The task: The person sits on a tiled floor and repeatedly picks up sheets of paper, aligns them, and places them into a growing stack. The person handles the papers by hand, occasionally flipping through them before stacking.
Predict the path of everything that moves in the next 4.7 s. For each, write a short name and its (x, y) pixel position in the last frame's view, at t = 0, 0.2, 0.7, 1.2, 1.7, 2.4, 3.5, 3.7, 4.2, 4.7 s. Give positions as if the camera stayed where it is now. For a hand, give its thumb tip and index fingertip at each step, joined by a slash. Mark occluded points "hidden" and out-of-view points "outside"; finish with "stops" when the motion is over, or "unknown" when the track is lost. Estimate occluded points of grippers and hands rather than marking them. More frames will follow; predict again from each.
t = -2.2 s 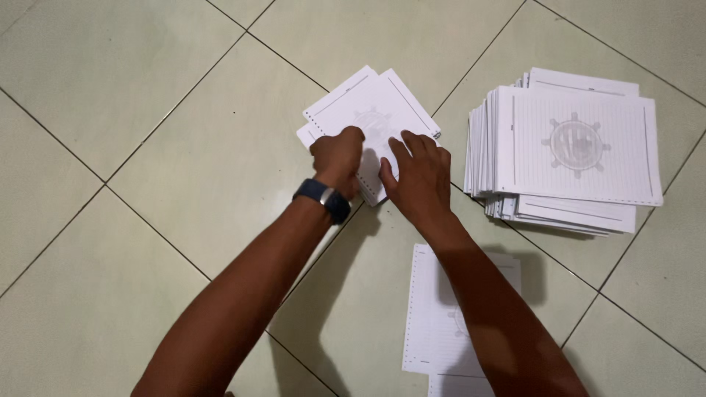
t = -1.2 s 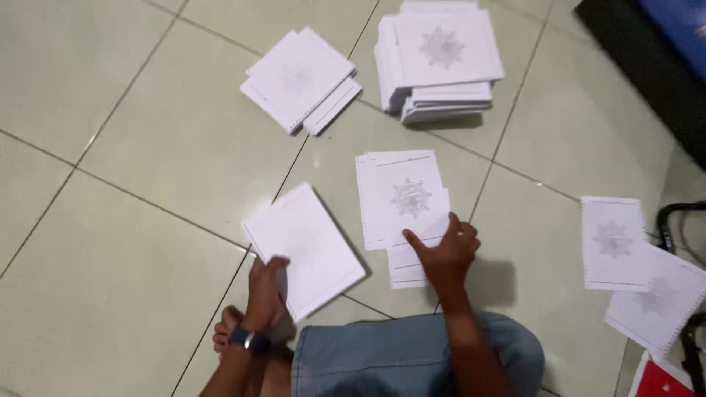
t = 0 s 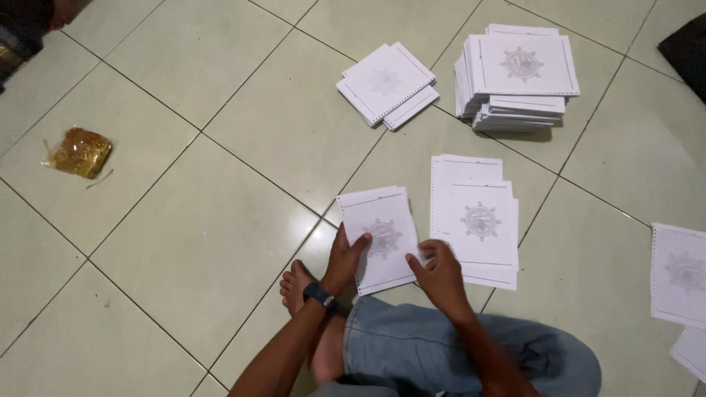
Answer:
bundle of punched white paper: (379, 239) (396, 235) (388, 240) (393, 242) (395, 230) (425, 193) (545, 53) (539, 54) (528, 61) (528, 61)
left hand: (370, 240)/(364, 225) (375, 251)/(375, 234) (366, 254)/(362, 244) (368, 258)/(365, 243) (373, 253)/(367, 238) (415, 211)/(404, 185) (507, 54)/(502, 42) (504, 52)/(499, 41) (401, 60)/(390, 43) (356, 99)/(356, 109)
right hand: (407, 263)/(423, 252) (408, 261)/(417, 233) (401, 258)/(413, 246) (404, 256)/(406, 239) (402, 257)/(413, 240) (456, 230)/(468, 215) (561, 71)/(585, 57) (555, 78)/(581, 61) (547, 83)/(569, 59) (375, 123)/(383, 100)

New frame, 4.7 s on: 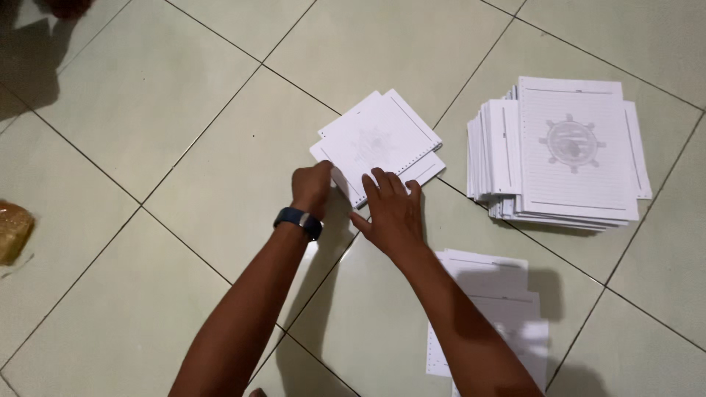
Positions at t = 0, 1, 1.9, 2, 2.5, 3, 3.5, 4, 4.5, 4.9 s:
bundle of punched white paper: (375, 147) (376, 142) (382, 326) (384, 361) outside (369, 393) outside (354, 389) (356, 381) (357, 382)
lined sheet with ship-wheel emblem: (499, 345) (499, 345) (499, 345) (499, 345) (499, 345) (499, 345) (499, 345) (497, 350) (488, 355) (450, 360)
left hand: (332, 173)/(334, 181) (351, 184)/(335, 174) (293, 395)/(343, 364) outside outside outside outside outside/(343, 386) outside/(342, 385) outside/(343, 387)
right hand: (352, 218)/(365, 185) (369, 212)/(364, 184) (405, 351)/(403, 319) (391, 381)/(394, 360) outside outside outside outside outside outside

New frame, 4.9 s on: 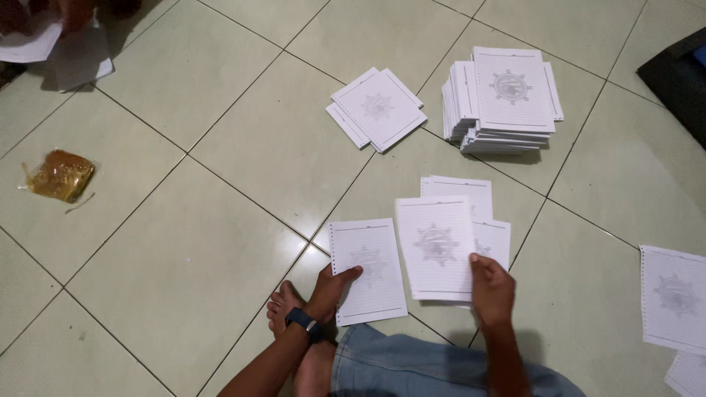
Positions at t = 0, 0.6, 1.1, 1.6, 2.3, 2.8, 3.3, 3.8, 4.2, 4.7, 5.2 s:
bundle of punched white paper: (368, 270) (366, 270) (367, 272) (369, 266) (391, 270) (381, 273) (381, 273) (385, 258) (381, 249) (447, 198) (534, 80)
lined sheet with ship-wheel emblem: (437, 245) (381, 261) (376, 264) (443, 242) (470, 253) stops
left hand: (362, 275)/(359, 266) (348, 260)/(359, 262) (356, 266)/(365, 271) (352, 259)/(358, 269) (361, 279)/(366, 266) (364, 286)/(356, 270) (359, 281)/(358, 272) (367, 280)/(358, 265) (370, 272)/(363, 243) (427, 171)/(414, 156) (487, 80)/(480, 77)
right hand: (473, 265)/(471, 264) (403, 279)/(416, 291) (398, 278)/(403, 295) (470, 261)/(479, 260) (400, 278)/(404, 269) (389, 285)/(397, 264) (388, 281)/(395, 274) (391, 282)/(403, 265) (402, 279)/(412, 259) (486, 232)/(494, 216) (576, 65)/(596, 55)

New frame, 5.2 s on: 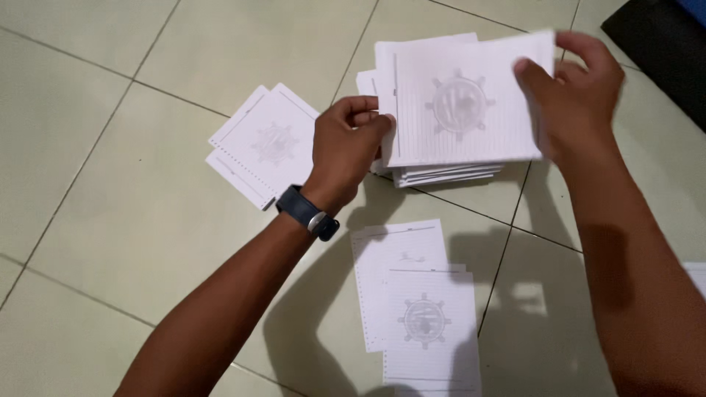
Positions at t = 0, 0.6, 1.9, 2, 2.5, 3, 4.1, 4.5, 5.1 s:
bundle of punched white paper: (461, 104) (434, 100) stops
bundle of punched white paper: (276, 144) (276, 144) (272, 142) (270, 139) (260, 230) (311, 375) (316, 378) (314, 394) outside
lined sheet with ship-wheel emblem: (426, 321) (426, 321) (426, 321) (426, 321) (426, 321) (427, 323) (441, 326) outside hidden
left hand: (387, 123)/(380, 111) (354, 125)/(339, 120) (253, 153)/(247, 162) (258, 164)/(254, 160) (232, 259)/(210, 237) outside/(272, 365) outside/(281, 377) outside outside
right hand: (520, 69)/(549, 47) (474, 67)/(505, 40) (273, 211)/(273, 179) (272, 212)/(273, 179) (373, 293)/(396, 266) (440, 361)/(480, 346) (476, 372)/(481, 357) outside/(358, 389) outside

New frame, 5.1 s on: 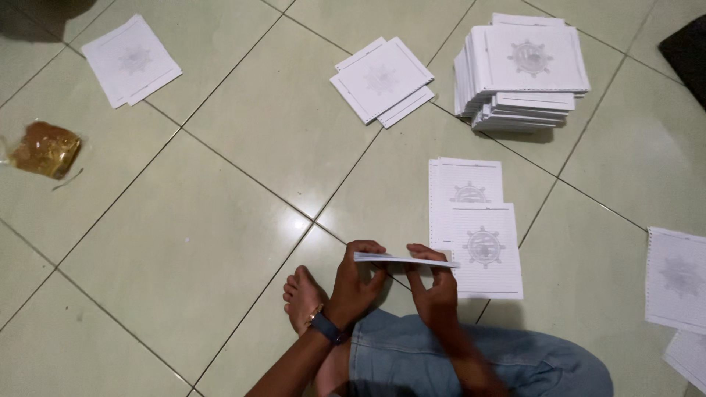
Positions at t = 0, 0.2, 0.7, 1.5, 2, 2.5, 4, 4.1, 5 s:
bundle of punched white paper: (405, 260) (407, 261) (420, 235) (542, 54) (537, 71) stops
bundle of punched white paper: (382, 79) (382, 79) (382, 79) (382, 79) (382, 79) (379, 80) (384, 203) (385, 215) (415, 246)
left hand: (384, 273)/(378, 257) (383, 273)/(382, 256) (405, 250)/(398, 224) (514, 56)/(500, 38) (481, 49)/(477, 39) (371, 112)/(333, 81) (365, 190)/(366, 184) (385, 192)/(372, 188) (366, 223)/(389, 216)
right hand: (407, 272)/(415, 262) (410, 272)/(418, 260) (435, 264)/(443, 246) (578, 77)/(590, 65) (563, 85)/(590, 75) (412, 79)/(421, 58) (429, 249)/(436, 241) (438, 238)/(460, 218) (449, 254)/(463, 247)

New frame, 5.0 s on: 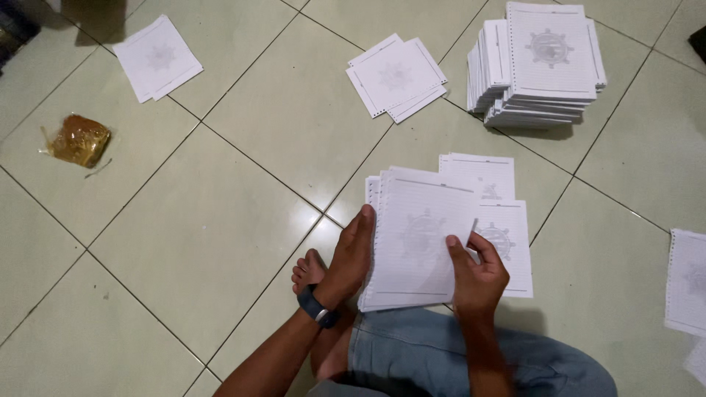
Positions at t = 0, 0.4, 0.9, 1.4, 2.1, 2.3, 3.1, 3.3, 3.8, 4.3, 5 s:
bundle of punched white paper: (419, 237) (428, 233) (427, 234) (429, 238) (416, 248) (413, 249) (458, 229) (447, 227) (440, 229) (435, 235) (425, 239)
left hand: (368, 211)/(392, 206) (373, 216)/(398, 220) (368, 203)/(394, 216) (368, 206)/(398, 207) (371, 212)/(399, 221) (368, 208)/(396, 219) (347, 203)/(335, 199) (398, 211)/(408, 225) (374, 225)/(383, 219) (397, 239)/(403, 234) (401, 233)/(407, 212)
right hand: (452, 246)/(466, 240) (462, 246)/(465, 246) (469, 245)/(474, 246) (463, 247)/(469, 247) (445, 247)/(447, 247) (447, 249)/(447, 250) (476, 239)/(478, 238) (471, 238)/(470, 236) (482, 243)/(502, 229) (468, 248)/(503, 223) (488, 264)/(468, 237)

